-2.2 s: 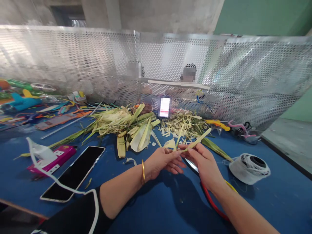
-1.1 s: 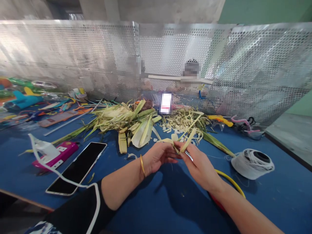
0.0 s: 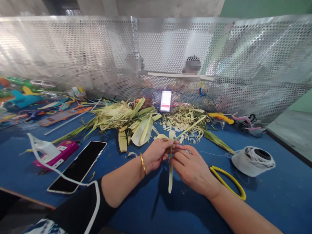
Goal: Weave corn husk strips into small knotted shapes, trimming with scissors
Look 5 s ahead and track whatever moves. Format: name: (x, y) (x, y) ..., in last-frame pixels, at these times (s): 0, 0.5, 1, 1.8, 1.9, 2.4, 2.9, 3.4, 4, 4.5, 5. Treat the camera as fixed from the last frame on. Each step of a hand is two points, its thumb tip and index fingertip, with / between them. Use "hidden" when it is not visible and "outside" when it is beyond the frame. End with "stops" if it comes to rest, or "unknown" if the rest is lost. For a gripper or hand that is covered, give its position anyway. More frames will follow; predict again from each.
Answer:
knotted corn husk strips: (172, 148) (173, 145) (172, 146) (181, 152) (181, 152) (172, 148) (174, 148) (184, 154) (167, 144) (174, 152) (181, 150)
left hand: (175, 140)/(179, 144) (176, 141)/(181, 143) (173, 140)/(178, 140) (190, 161)/(192, 161) (190, 162)/(192, 160) (178, 143)/(182, 144) (179, 143)/(182, 147) (192, 159)/(193, 168) (168, 138)/(174, 140) (178, 141)/(182, 147) (185, 144)/(189, 151)
right hand: (173, 162)/(170, 165) (189, 145)/(185, 148) (181, 152)/(175, 148) (182, 146)/(188, 155) (181, 146)/(188, 156) (184, 146)/(183, 150) (188, 143)/(187, 145) (183, 147)/(187, 154) (175, 160)/(172, 162) (178, 157)/(173, 158) (181, 145)/(189, 155)

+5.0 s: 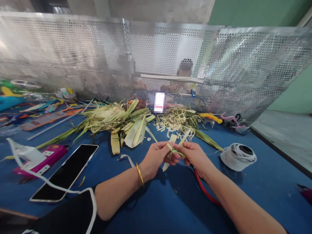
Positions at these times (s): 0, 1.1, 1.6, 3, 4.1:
left hand: (176, 143)/(180, 150) (179, 154)/(179, 163) (183, 160)/(178, 162) (181, 156)/(183, 152) (175, 148)/(174, 151)
right hand: (172, 145)/(180, 154) (177, 147)/(178, 152) (177, 146)/(179, 152) (179, 144)/(180, 150) (187, 137)/(183, 140)

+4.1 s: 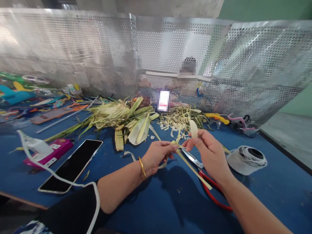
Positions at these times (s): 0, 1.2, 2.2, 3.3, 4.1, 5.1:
knotted corn husk strips: (176, 145) (178, 146) (179, 147) (188, 173) (178, 152) (171, 144)
left hand: (179, 147)/(179, 150) (181, 151)/(180, 152) (185, 151)/(179, 154) (192, 181)/(189, 183) (188, 157)/(181, 160) (178, 145)/(175, 149)
right hand: (193, 136)/(189, 140) (186, 147)/(189, 156) (183, 148)/(185, 156) (190, 135)/(190, 143) (188, 144)/(188, 151) (170, 161)/(169, 163)

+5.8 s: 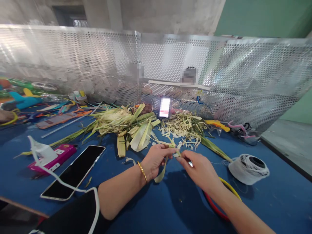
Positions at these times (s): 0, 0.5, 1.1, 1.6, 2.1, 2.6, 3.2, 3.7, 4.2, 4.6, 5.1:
knotted corn husk strips: (176, 151) (180, 155) (182, 160) (186, 170) (183, 162) (179, 151) (176, 151) (174, 148) (175, 151) (182, 157) (183, 161)
left hand: (178, 150)/(175, 151) (182, 159)/(182, 161) (185, 163)/(185, 169) (191, 170)/(191, 181) (187, 158)/(189, 169) (184, 152)/(185, 154) (181, 153)/(184, 154) (178, 148)/(180, 147) (178, 150)/(177, 154) (184, 153)/(184, 164) (186, 160)/(186, 167)
right hand: (178, 157)/(182, 164) (185, 146)/(183, 155) (187, 146)/(193, 162) (181, 153)/(183, 161) (186, 150)/(182, 154) (191, 149)/(188, 153) (177, 162)/(180, 172) (181, 153)/(184, 154) (183, 157)/(188, 167) (185, 149)/(185, 157) (191, 144)/(194, 158)

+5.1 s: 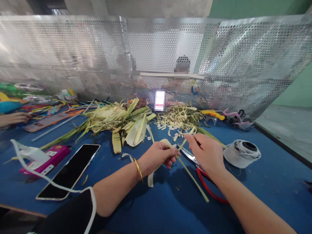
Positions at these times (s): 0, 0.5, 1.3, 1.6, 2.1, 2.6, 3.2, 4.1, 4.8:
knotted corn husk strips: (177, 151) (178, 156) (168, 140) (175, 141) (174, 138) (170, 141) (170, 145) (181, 167) (161, 143)
left hand: (180, 151)/(181, 158) (187, 164)/(184, 169) (168, 137)/(173, 138) (176, 147)/(181, 145) (169, 133)/(171, 141) (171, 140)/(170, 142) (173, 145)/(172, 141) (190, 165)/(188, 176) (161, 136)/(167, 138)
right hand: (184, 135)/(188, 148) (175, 146)/(178, 154) (180, 141)/(179, 141) (175, 142)/(175, 152) (177, 143)/(179, 151) (175, 147)/(177, 153) (175, 152)/(182, 159) (176, 145)/(178, 152) (170, 155)/(167, 158)

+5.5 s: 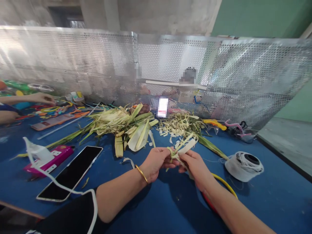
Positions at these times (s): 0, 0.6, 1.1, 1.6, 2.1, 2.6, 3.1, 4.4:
knotted corn husk strips: (175, 155) (170, 149) (174, 154) (177, 154) (169, 149) (169, 150) (174, 150) (180, 169)
left hand: (174, 150)/(179, 154) (171, 148)/(170, 148) (178, 154)/(177, 157) (181, 159)/(179, 160) (172, 148)/(172, 150) (172, 146)/(172, 148) (175, 152)/(176, 155) (182, 173)/(184, 179)
right hand: (178, 152)/(176, 155) (175, 153)/(175, 156) (179, 155)/(174, 155) (181, 149)/(183, 155) (186, 152)/(180, 153) (179, 149)/(177, 153) (186, 153)/(189, 164) (178, 156)/(184, 166)

